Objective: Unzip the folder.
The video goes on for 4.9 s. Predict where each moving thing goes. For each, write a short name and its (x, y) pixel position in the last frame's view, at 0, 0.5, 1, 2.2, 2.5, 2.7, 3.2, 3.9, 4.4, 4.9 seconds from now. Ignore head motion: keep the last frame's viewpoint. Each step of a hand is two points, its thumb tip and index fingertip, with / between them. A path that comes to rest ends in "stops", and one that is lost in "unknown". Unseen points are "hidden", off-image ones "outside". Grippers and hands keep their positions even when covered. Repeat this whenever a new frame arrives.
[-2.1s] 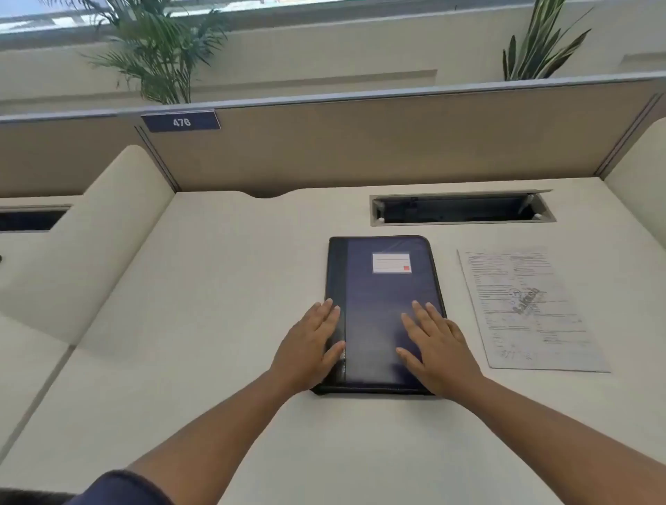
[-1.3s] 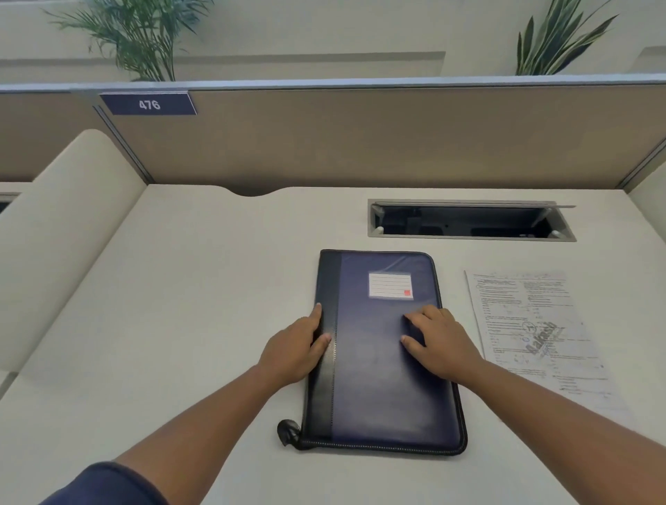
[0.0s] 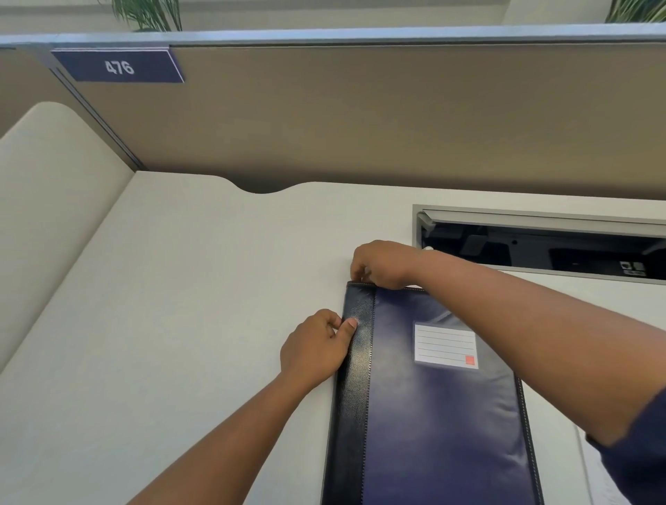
navy zippered document folder: (432, 411) (432, 410) (431, 416) (429, 416) (427, 418) (428, 417) (431, 409) (435, 430) (436, 444) (442, 450)
left hand: (353, 317)/(340, 330) (361, 295)/(349, 270) (363, 298)/(357, 281) (358, 298)/(363, 289) (356, 298)/(361, 291) (376, 295)/(387, 284) (459, 296)/(463, 302) (469, 303)/(466, 297) (515, 443)/(533, 455) (507, 422)/(528, 439)
right hand: (373, 274)/(356, 283) (382, 277)/(368, 284) (425, 280)/(406, 287) (496, 292)/(481, 299) (528, 315)/(512, 319) (519, 320)/(513, 324) (526, 339)/(522, 346) outside (559, 503)/(544, 502) outside

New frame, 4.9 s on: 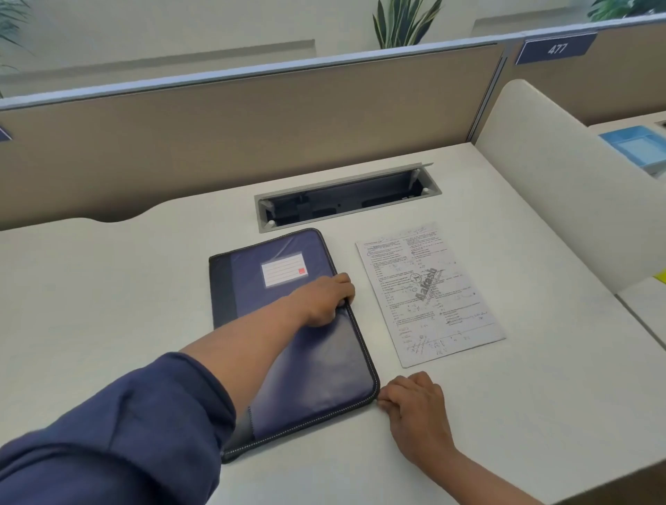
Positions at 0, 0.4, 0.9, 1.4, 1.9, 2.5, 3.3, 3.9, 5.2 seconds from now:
navy zippered document folder: (291, 335) (288, 340) (282, 340) (286, 334) (284, 339) (281, 340) (278, 345) (278, 344) (284, 341)
left hand: (329, 303)/(343, 308) (348, 356)/(368, 343) (354, 387)/(363, 382) (358, 377)/(367, 372) (341, 377)/(346, 369) (326, 441)/(312, 429) (335, 426)/(326, 441) (305, 443)/(309, 459) (239, 416)/(223, 392)
right hand: (385, 410)/(382, 412) (372, 420)/(370, 422) (360, 433)/(358, 440) (357, 430)/(356, 446) (360, 415)/(364, 428) (351, 386)/(363, 377) (351, 386)/(359, 383) (352, 380)/(360, 379) (361, 381)/(362, 377)

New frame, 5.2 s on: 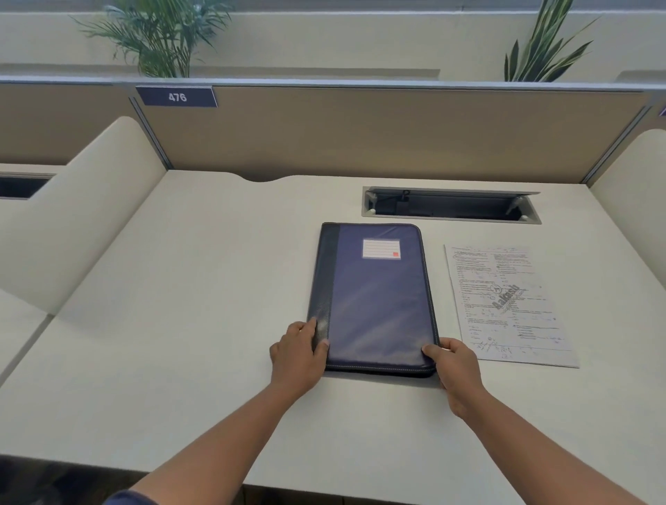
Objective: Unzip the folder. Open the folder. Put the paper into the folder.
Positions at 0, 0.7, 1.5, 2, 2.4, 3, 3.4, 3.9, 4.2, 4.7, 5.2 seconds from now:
navy zippered document folder: (373, 295) (361, 301) (313, 298) (323, 311) (328, 314) (327, 313) (328, 311) stops
left hand: (323, 340)/(312, 321) (375, 234)/(358, 227) (225, 241)/(240, 238) (214, 304)/(214, 299) (233, 322)/(232, 297) (341, 331)/(338, 289) (347, 336)/(349, 296) (406, 329)/(404, 302) (467, 336)/(470, 309) (468, 344)/(466, 326) (468, 346)/(469, 325)
right hand: (427, 350)/(429, 348) (379, 278)/(364, 270) (401, 354)/(412, 344) (419, 367)/(429, 344) (425, 371)/(428, 344) (428, 361)/(425, 339) (426, 364)/(427, 338) (491, 332)/(498, 319) (541, 343)/(557, 333) (555, 333)/(573, 341) (575, 336)/(563, 321)

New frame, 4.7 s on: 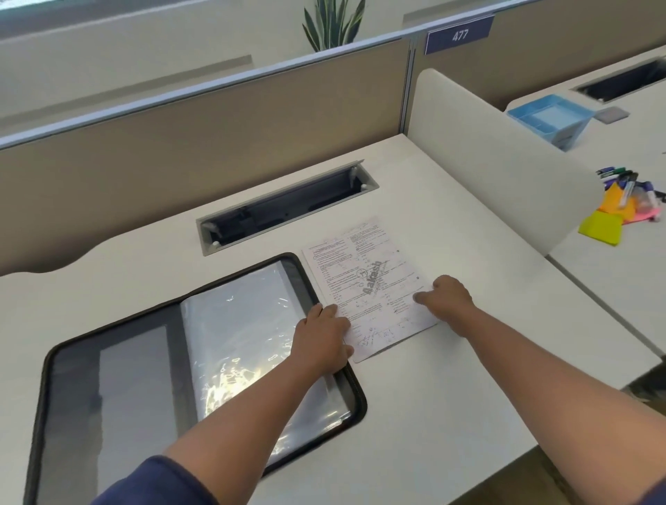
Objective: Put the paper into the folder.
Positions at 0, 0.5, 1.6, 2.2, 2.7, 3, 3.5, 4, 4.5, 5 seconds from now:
printed paper sheets: (373, 286) (370, 283) (389, 251) (406, 273) (333, 254) (257, 260) (208, 253) (233, 222) (239, 187) (220, 188)
left hand: (351, 349)/(346, 328) (352, 351)/(348, 325) (336, 251)/(344, 241) (353, 287)/(362, 271) (290, 264)/(297, 260) (211, 276)/(218, 268) (162, 263)/(172, 259) (165, 284)/(170, 282) (226, 302)/(226, 292) (214, 305)/(215, 306)
right hand: (417, 296)/(433, 298) (432, 293)/(417, 285) (424, 281)/(418, 261) (427, 302)/(422, 282) (367, 269)/(361, 256) (288, 263)/(280, 254) (246, 254)/(238, 255) (265, 227)/(258, 225) (265, 208)/(259, 204) (246, 214)/(240, 210)

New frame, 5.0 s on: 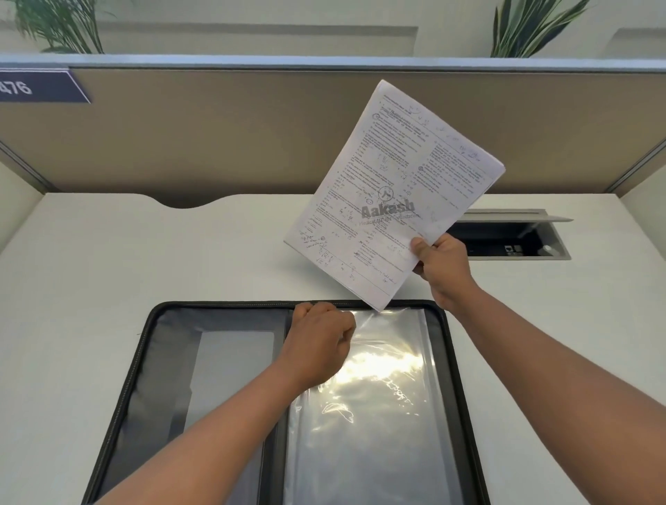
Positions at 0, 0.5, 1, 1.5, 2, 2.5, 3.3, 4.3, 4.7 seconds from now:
printed paper sheets: (393, 196) (370, 231) (388, 243) (382, 254) (367, 281) (364, 309) (366, 340) (366, 367) (364, 378)
left hand: (337, 336)/(340, 340) (348, 338)/(348, 318) (311, 279)/(313, 270) (310, 300)/(315, 296) (326, 329)/(294, 248) (325, 327)/(300, 255) (325, 329)/(303, 257) (324, 328)/(313, 269) (323, 329)/(314, 268)
right hand: (411, 240)/(407, 233) (404, 257)/(396, 251) (417, 266)/(410, 260) (416, 271)/(408, 264) (405, 288)/(397, 284) (402, 274)/(396, 273) (408, 284)/(401, 285) (405, 281)/(399, 276) (404, 290)/(390, 284)

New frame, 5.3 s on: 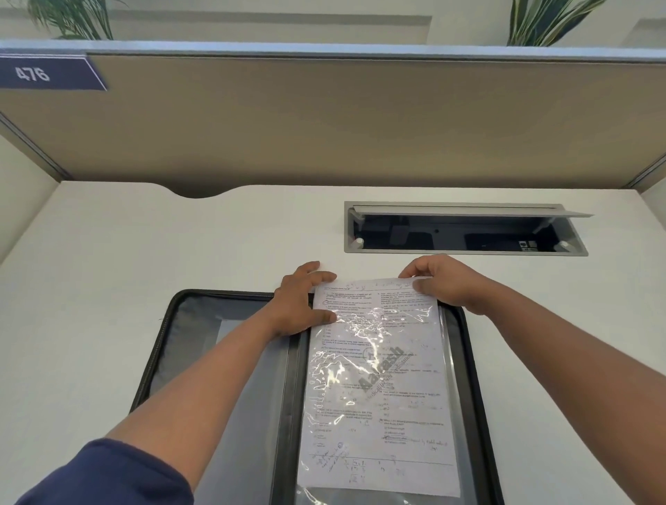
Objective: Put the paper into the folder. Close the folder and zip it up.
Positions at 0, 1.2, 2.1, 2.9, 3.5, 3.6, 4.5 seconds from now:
navy zippered document folder: (297, 416) (297, 416) (297, 416) (298, 411) (301, 394) (301, 393) (304, 441)
printed paper sheets: (379, 380) (375, 420) (378, 424) (381, 416) (379, 408) stops
left hand: (336, 317)/(333, 276) (335, 320)/(338, 314) (321, 421)/(317, 377) outside/(320, 428) (200, 458)/(170, 434) (184, 460)/(147, 439) (201, 456)/(170, 462)
right hand: (415, 284)/(402, 286) (410, 325)/(400, 321) (418, 430)/(412, 395) outside/(466, 456) (444, 497)/(449, 448) (443, 496)/(448, 448) (439, 497)/(439, 470)

